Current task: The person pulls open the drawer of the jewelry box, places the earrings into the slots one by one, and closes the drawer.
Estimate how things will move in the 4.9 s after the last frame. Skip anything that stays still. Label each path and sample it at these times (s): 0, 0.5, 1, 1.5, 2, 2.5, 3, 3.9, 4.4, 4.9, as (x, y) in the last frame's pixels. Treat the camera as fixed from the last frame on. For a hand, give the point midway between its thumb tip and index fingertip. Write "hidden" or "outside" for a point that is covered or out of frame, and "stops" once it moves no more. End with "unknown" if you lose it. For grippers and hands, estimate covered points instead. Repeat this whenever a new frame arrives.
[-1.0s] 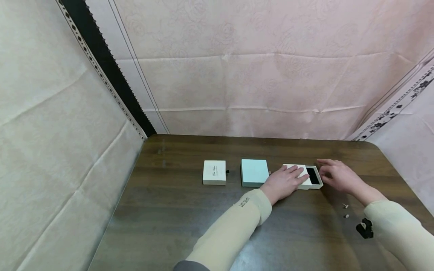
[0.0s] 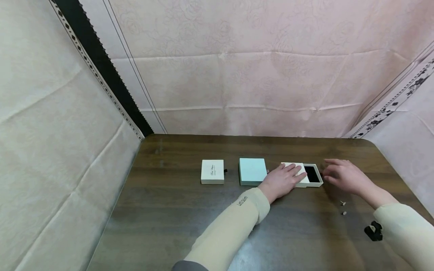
small pearl stud earring: (342, 202) (342, 202) (342, 202) (342, 202) (341, 202) hidden hidden hidden (315, 172) (311, 172)
right hand: (323, 178) (335, 189) (340, 197) (343, 202) (344, 205) (339, 201) (337, 195) (320, 175) (314, 171) (310, 172)

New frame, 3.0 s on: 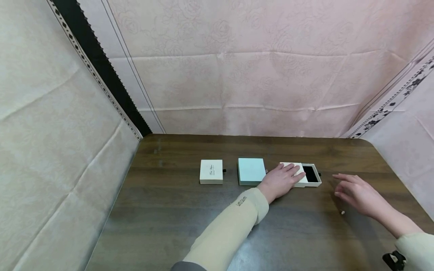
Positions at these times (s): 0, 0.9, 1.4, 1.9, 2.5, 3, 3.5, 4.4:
right hand: (335, 195) (318, 175) (313, 171) stops

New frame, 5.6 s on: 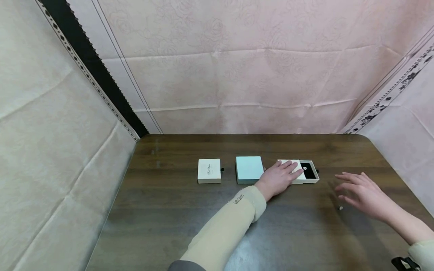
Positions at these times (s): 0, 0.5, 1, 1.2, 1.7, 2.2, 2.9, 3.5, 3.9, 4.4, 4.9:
small pearl stud earring: (340, 208) (340, 208) (340, 208) (339, 208) (338, 207) (337, 205) (324, 184) (314, 173) (311, 171) (308, 171) (307, 172)
right hand: (333, 194) (338, 206) (340, 209) (340, 209) (336, 208) (336, 206) (324, 184) (315, 173) (311, 170) (306, 169) (305, 170)

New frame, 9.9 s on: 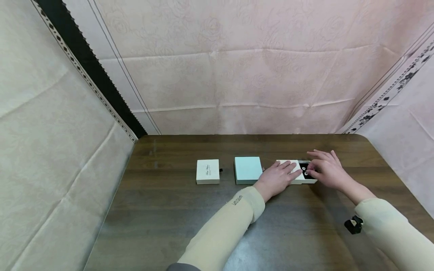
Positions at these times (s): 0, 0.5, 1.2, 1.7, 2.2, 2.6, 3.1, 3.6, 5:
right hand: (307, 173) (313, 166) (316, 168) (315, 170) (314, 173) (314, 173) (313, 173) (310, 173) (300, 173)

